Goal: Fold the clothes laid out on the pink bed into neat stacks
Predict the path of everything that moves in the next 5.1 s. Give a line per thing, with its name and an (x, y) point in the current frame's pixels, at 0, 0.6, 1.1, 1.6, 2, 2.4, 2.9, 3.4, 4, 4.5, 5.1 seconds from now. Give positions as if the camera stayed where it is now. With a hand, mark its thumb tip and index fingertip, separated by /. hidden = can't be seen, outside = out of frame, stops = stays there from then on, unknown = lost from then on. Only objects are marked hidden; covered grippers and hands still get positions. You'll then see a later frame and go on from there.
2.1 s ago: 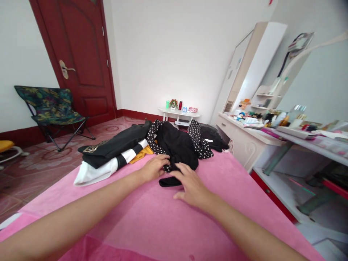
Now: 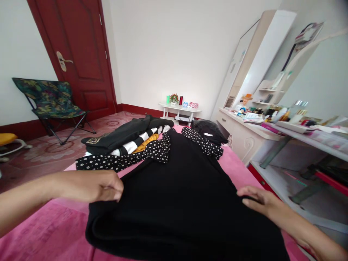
black top with polka-dot sleeves: (184, 188) (175, 184) (165, 180) (179, 181) (177, 182) (181, 183) (176, 190) (176, 190) (181, 180) (179, 178) (179, 175)
left hand: (117, 196)/(111, 202) (157, 153)/(156, 149) (119, 121)/(116, 120) (177, 155)/(176, 148) (156, 157)/(155, 151) (147, 157)/(143, 151) (144, 162)/(139, 156) (128, 168)/(134, 166) (180, 157)/(179, 149) stops
right hand: (244, 203)/(241, 199) (198, 170)/(197, 172) (198, 171)/(197, 171) (207, 164)/(206, 167) (213, 158)/(216, 163) (231, 151)/(230, 157) (225, 195)/(225, 183) (247, 226)/(236, 209) (198, 154)/(196, 145) (244, 137)/(243, 134) (192, 139)/(191, 138)

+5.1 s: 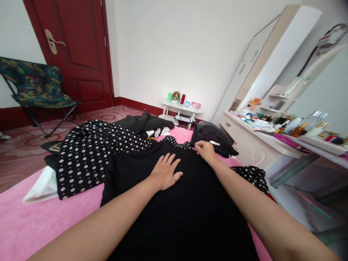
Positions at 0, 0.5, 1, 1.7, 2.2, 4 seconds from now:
black top with polka-dot sleeves: (177, 196) (169, 191) (170, 193) (172, 194) (174, 194) hidden
left hand: (183, 172)/(180, 160) (182, 167)/(176, 153) unknown
right hand: (196, 148)/(195, 147) (190, 140)/(189, 139) unknown

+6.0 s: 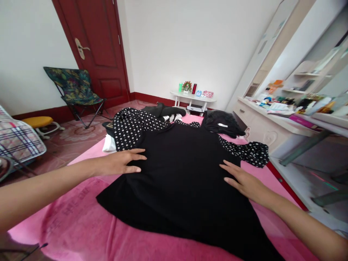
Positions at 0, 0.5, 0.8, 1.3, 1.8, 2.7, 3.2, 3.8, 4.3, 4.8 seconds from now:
black top with polka-dot sleeves: (182, 174) (186, 176) (184, 174) (180, 172) (180, 172) (179, 168) (189, 173) (183, 170) (200, 165) (195, 158)
left hand: (140, 170)/(146, 159) (124, 182)/(131, 163) unknown
right hand: (224, 177)/(220, 165) (266, 253)/(258, 216) unknown

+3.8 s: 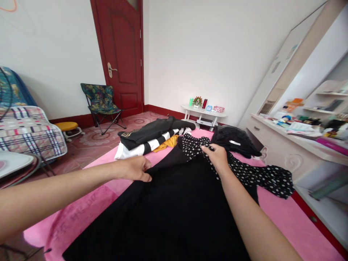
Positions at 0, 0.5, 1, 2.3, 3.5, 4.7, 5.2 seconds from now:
black top with polka-dot sleeves: (190, 188) (209, 185) (203, 176) (200, 169) (204, 189) (210, 184) (211, 188)
left hand: (151, 181)/(143, 176) (215, 234)/(207, 225) (195, 166)/(194, 156) (192, 160)/(186, 151) (195, 168)/(191, 156) (199, 168)/(194, 156) (199, 169)/(197, 158)
right hand: (203, 146)/(205, 149) (222, 159)/(223, 156) (201, 143)/(200, 141) (186, 135)/(185, 135) (177, 207)/(176, 196) (235, 174)/(233, 165) (294, 130)/(296, 123)

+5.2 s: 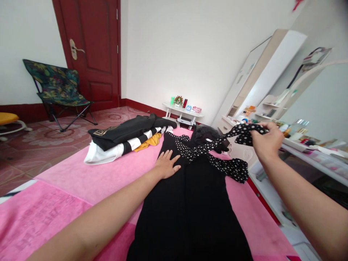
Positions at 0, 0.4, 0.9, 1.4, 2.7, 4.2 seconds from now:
left hand: (181, 166)/(179, 156) (182, 166)/(181, 157) (182, 166)/(181, 157) (160, 144)/(163, 141) (169, 154)/(168, 147) (160, 199)/(184, 199)
right hand: (252, 131)/(254, 126) (236, 173)/(237, 173) (223, 154)/(225, 158) (172, 169)/(169, 162) unknown

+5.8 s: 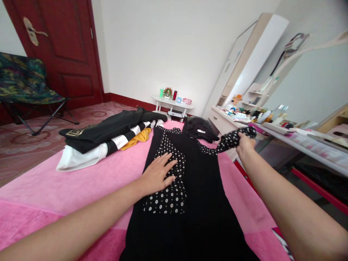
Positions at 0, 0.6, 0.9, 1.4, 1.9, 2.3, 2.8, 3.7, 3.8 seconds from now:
black top with polka-dot sleeves: (185, 178) (181, 193) (185, 193) (179, 182) (173, 180) (171, 176) (169, 168) (168, 186) (169, 183)
left hand: (174, 177)/(178, 162) (170, 170)/(177, 158) (173, 170)/(178, 157) (176, 135)/(173, 136) (179, 112)/(175, 111) (159, 131)/(162, 130) (181, 160)/(180, 150) (180, 161)/(179, 149) (179, 163)/(178, 152)
right hand: (238, 128)/(234, 128) (225, 206)/(228, 206) (240, 251)/(236, 244) (231, 204)/(217, 195) (217, 210)/(207, 198) (197, 204)/(189, 200) (177, 141)/(177, 137) (185, 159)/(183, 153) (184, 156)/(181, 151)

